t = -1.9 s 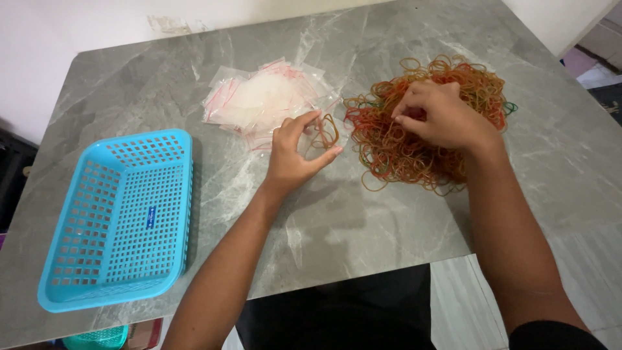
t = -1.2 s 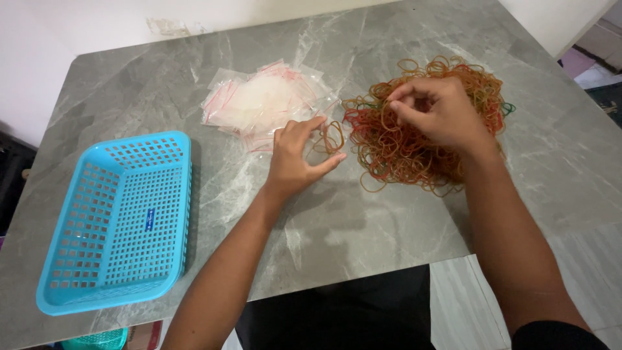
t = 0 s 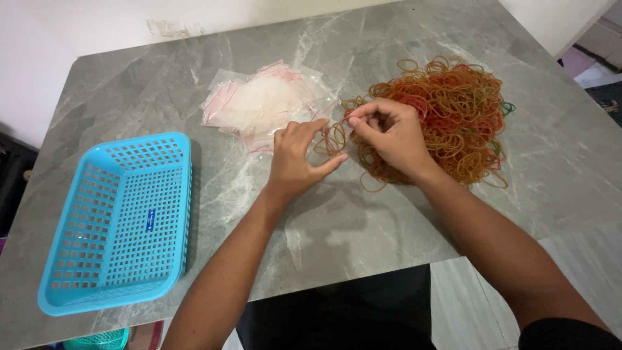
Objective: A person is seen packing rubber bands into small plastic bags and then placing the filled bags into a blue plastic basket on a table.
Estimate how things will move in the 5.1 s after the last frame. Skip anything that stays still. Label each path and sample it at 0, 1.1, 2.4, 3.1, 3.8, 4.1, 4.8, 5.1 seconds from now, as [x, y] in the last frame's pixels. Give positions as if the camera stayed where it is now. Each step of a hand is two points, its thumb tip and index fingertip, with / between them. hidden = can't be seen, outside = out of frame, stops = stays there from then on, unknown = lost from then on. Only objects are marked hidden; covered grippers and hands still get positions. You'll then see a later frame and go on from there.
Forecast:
orange-brown rubber band: hidden hidden hidden hidden [342, 127] [336, 135] [335, 140] [331, 140]
left hand: [346, 160]/[328, 122] [339, 157]/[328, 123] [336, 146]/[317, 111] [344, 157]/[327, 119] stops
right hand: [353, 122]/[352, 117] [333, 143]/[325, 155] [367, 142]/[367, 136] [360, 147]/[367, 142] [354, 121]/[355, 113] [343, 131]/[345, 122] [341, 136]/[341, 122] [339, 134]/[338, 126]

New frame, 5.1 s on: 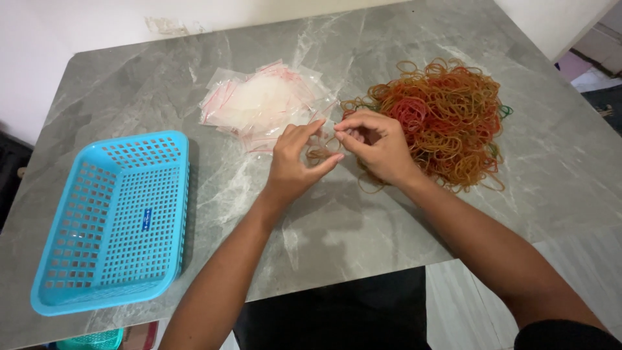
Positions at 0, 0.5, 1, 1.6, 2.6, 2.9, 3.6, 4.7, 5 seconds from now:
small clear zip bag with rubber bands: [322, 146] [321, 146] [319, 148] [317, 146] [318, 144] [318, 143] [329, 148] [331, 154] [332, 156]
thin amber rubber band: [369, 184] [369, 184] [369, 184] [369, 184] [369, 184] [365, 169] [354, 128] hidden hidden
left hand: [342, 158]/[325, 120] [342, 158]/[322, 119] [341, 158]/[324, 120] [339, 158]/[320, 117] [337, 153]/[319, 115] [338, 154]/[320, 116] [348, 160]/[332, 120] [345, 163]/[340, 132] [352, 166]/[344, 135]
right hand: [337, 135]/[337, 128] [337, 135]/[336, 127] [335, 138]/[334, 130] [347, 124]/[335, 140] [359, 178]/[358, 177] [359, 174]/[367, 174] [361, 119]/[364, 112] [342, 154]/[326, 170] [339, 161]/[335, 177]

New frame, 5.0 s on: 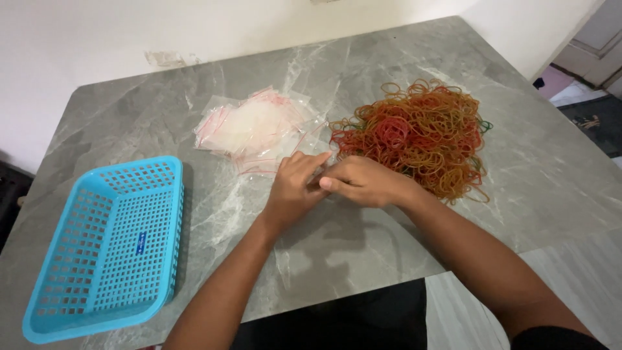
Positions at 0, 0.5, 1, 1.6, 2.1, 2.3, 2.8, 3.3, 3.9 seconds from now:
small clear zip bag with rubber bands: [318, 175] [312, 168] [313, 173] [317, 170] [332, 154] [335, 155] [322, 174] [326, 153] [316, 164]
left hand: [338, 183]/[329, 155] [333, 179]/[317, 143] [333, 180]/[323, 150] [337, 186]/[322, 145] [320, 163]/[323, 154] [328, 168]/[325, 152] [329, 168]/[331, 164] [335, 174]/[332, 156] [340, 182]/[315, 137]
right hand: [323, 180]/[321, 195] [326, 170]/[320, 169] [316, 181]/[323, 193] [328, 165]/[325, 163] [346, 137]/[340, 134] [346, 138]/[339, 135] [329, 157]/[325, 156] [341, 138]/[335, 132] [323, 163]/[321, 157]

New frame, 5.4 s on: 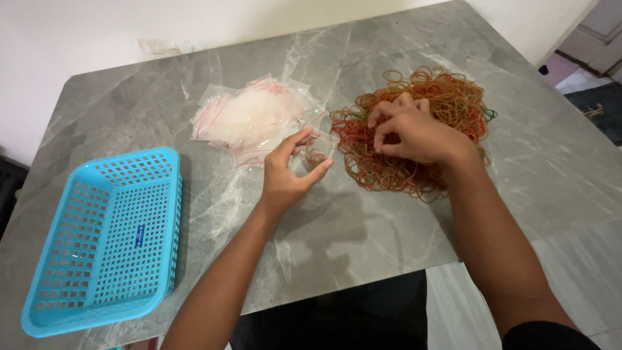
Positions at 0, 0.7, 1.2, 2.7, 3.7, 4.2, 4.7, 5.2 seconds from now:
small clear zip bag with rubber bands: [317, 149] [321, 153] [321, 154] [306, 159] [323, 165] [325, 164] [321, 163] [313, 166]
brown rubber band: hidden [341, 125] [326, 141] hidden hidden hidden hidden hidden
left hand: [333, 162]/[312, 128] [338, 167]/[316, 131] [337, 165]/[315, 130] [326, 160]/[308, 128] [322, 152]/[323, 148] [321, 150]/[323, 148] [321, 149]/[321, 146] [312, 152]/[311, 150]
right hand: [376, 153]/[384, 151] [347, 120]/[349, 114] [332, 136]/[335, 133] [322, 166]/[324, 159] [330, 149]/[330, 148] [332, 150]/[331, 149] [331, 150]/[329, 149] [326, 156]/[322, 138]

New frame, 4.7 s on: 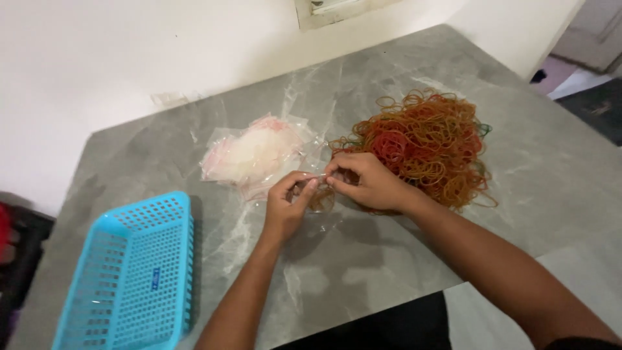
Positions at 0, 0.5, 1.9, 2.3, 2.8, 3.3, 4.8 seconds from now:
left hand: [319, 180]/[319, 177] [311, 184]/[310, 182] [320, 187]/[318, 179] [314, 181]/[308, 170] stops
right hand: [328, 181]/[326, 180] [325, 186]/[319, 170] [318, 171]/[316, 165] [323, 166]/[321, 163] [314, 174]/[313, 169] [314, 175]/[314, 173] [319, 172]/[317, 169]

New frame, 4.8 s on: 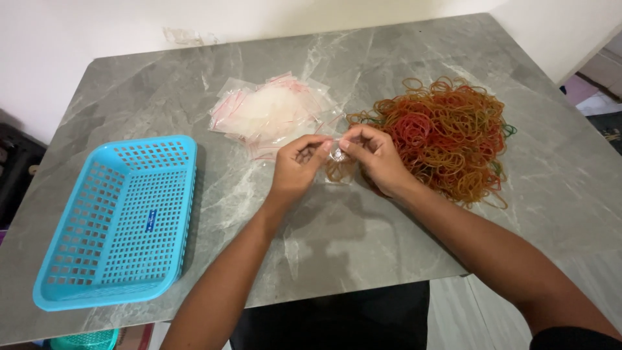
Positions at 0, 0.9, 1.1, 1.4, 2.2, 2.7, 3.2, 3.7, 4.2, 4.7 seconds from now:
left hand: [331, 142]/[333, 136] [333, 145]/[338, 156] [330, 144]/[336, 158] [331, 143]/[337, 155] [329, 141]/[334, 155] [324, 141]/[331, 159] [321, 139]/[329, 154] [325, 139]/[336, 150] [332, 145]/[339, 154] [322, 138]/[330, 149]
right hand: [338, 142]/[337, 139] [343, 139]/[336, 150] [343, 141]/[337, 152] [339, 143]/[336, 152] [345, 141]/[333, 149] [348, 133]/[339, 146] [348, 135]/[341, 149] [334, 146]/[332, 144] [337, 149]/[336, 148] [338, 142]/[338, 142]

